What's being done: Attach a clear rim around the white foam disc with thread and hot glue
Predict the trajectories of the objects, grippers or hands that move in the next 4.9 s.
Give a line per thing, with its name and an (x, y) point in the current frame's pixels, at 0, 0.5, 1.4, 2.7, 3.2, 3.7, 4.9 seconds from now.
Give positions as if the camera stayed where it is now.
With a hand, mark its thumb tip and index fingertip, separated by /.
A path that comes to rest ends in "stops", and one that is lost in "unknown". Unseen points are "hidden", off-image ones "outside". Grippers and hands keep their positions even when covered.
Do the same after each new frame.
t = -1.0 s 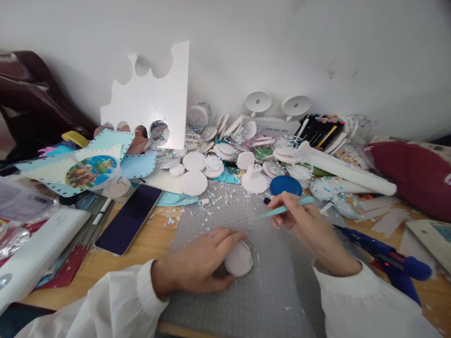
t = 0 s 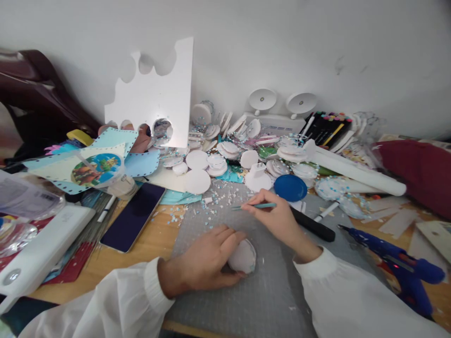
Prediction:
teal tweezers: (256, 207) (228, 209) (294, 215) (283, 241) (283, 240) (269, 286) (216, 272)
left hand: (243, 275)/(250, 241) (248, 288)/(252, 246) (227, 275)/(255, 242) (238, 244)/(242, 246) (238, 244)/(242, 247) (286, 299)/(280, 319) (241, 237)/(225, 256)
right hand: (243, 205)/(251, 208) (216, 210)/(220, 214) (281, 211)/(290, 217) (273, 237)/(288, 236) (277, 232)/(291, 238) (284, 309)/outside unknown

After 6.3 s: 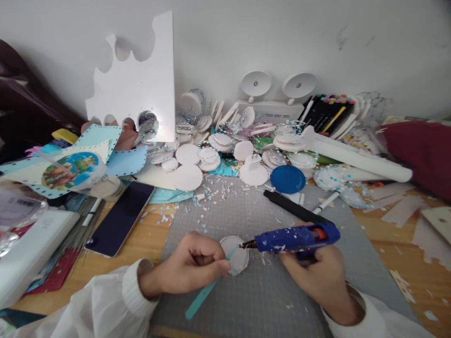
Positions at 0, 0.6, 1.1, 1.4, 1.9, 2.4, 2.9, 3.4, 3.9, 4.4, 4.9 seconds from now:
teal tweezers: (210, 285) (211, 286) (205, 285) (207, 289) (262, 319) (335, 266) (324, 233) (322, 274) (325, 282) (326, 277) (300, 246)
blue hot glue gun: (296, 238) (295, 239) (370, 240) (397, 241) (384, 243) stops
left hand: (232, 265)/(215, 281) (233, 268)/(218, 282) (227, 258)/(216, 278) (227, 246)/(223, 267) (265, 253)/(263, 282) (270, 292)/(269, 245) (235, 275)/(240, 228) (234, 291)/(239, 246) (236, 290)/(242, 247) (236, 283)/(239, 246) (236, 287)/(236, 246)
right hand: (285, 243)/(284, 244) (284, 242)/(286, 245) (327, 232)/(345, 254) (379, 248)/(388, 246) (322, 294)/(333, 298) (299, 243)/(298, 245) (306, 230)/(305, 232) (296, 263)/(296, 264) (289, 267)/(286, 265) (288, 264)/(294, 259) (279, 244)/(279, 243)

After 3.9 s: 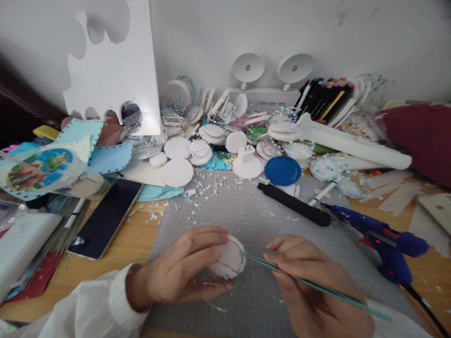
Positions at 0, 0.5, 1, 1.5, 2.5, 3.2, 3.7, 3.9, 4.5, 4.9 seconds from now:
white foam disc with thread rim: (228, 257) (226, 255) (226, 254) (226, 255) (226, 269) (224, 266) (226, 268) (225, 264) (223, 243) (223, 243)
teal tweezers: (317, 285) (318, 279) (290, 245) (280, 236) (270, 189) (244, 190) (220, 198) (238, 191) (295, 230) (276, 248)
left hand: (225, 291)/(226, 249) (225, 284)/(222, 249) (224, 288)/(219, 248) (223, 285)/(221, 249) (224, 301)/(241, 249) (219, 291)/(241, 246) (225, 311)/(243, 245) (227, 302)/(241, 246) (224, 261)/(230, 230) (225, 260)/(231, 254)
right hand: (278, 268)/(274, 268) (278, 264)/(282, 261) (268, 242)/(268, 242) (265, 235)/(267, 237) (251, 188)/(260, 190) (226, 191)/(233, 195) (208, 199)/(213, 204) (220, 191)/(227, 195) (278, 230)/(291, 232) (256, 250)/(269, 252)

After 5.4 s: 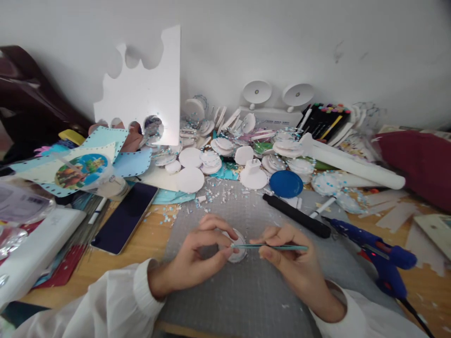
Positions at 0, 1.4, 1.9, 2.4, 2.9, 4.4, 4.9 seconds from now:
teal tweezers: (273, 247) (268, 246) (266, 246) (268, 246) (268, 243) (199, 270) (202, 272)
blue hot glue gun: (376, 246) (376, 246) (376, 246) (376, 246) (376, 246) hidden (371, 216)
left hand: (233, 249)/(239, 253) (230, 257)/(229, 266) (230, 259)/(228, 268) (228, 260)/(229, 267) (228, 256)/(229, 266) (225, 236)/(212, 260) (226, 241)/(215, 266)

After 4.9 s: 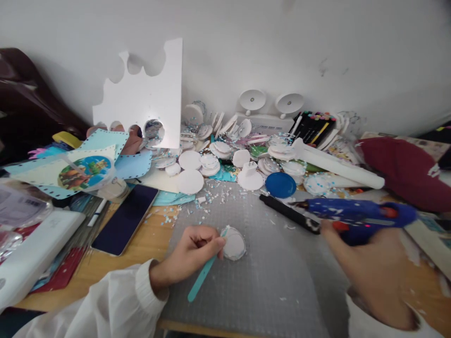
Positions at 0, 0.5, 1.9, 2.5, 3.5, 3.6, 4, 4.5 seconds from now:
teal tweezers: (206, 269) (209, 273) (209, 276) (213, 273) (316, 226) (318, 225) (302, 235) (298, 240)
blue hot glue gun: (356, 214) (284, 227) (375, 227) (367, 244) stops
left hand: (228, 238)/(217, 263) (231, 244)/(218, 271) (229, 244)/(227, 268) (228, 239)/(231, 258) (239, 274)/(240, 218) (237, 262)/(240, 223) (232, 276)/(231, 220) (232, 278)/(229, 218)
right hand: (324, 215)/(345, 230) (276, 232)/(283, 243) (344, 231)/(379, 263) (310, 261)/(313, 259) (287, 221)/(296, 220) (289, 220)/(298, 221) (281, 235)/(284, 237) (276, 245)/(278, 244)

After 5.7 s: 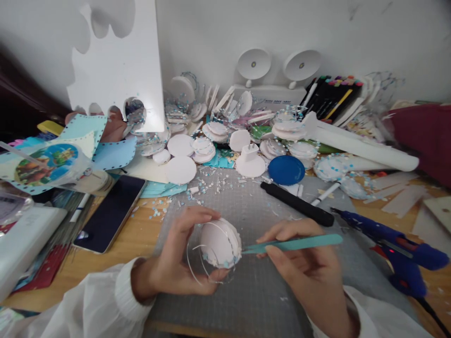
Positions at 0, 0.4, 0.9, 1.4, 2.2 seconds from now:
white foam disc with thread rim: (221, 244) (220, 245) (220, 243) (226, 242) (230, 259)
teal tweezers: (293, 245) (287, 243) (279, 236) (307, 213) (258, 184)
left hand: (222, 271)/(210, 218) (223, 269)/(215, 224) (223, 265)/(216, 224) (222, 264)/(226, 219) (226, 280)/(242, 239)
right hand: (267, 245)/(277, 243) (262, 245)/(273, 242) (260, 237)/(269, 236) (283, 204)/(294, 205) (240, 181)/(251, 187)

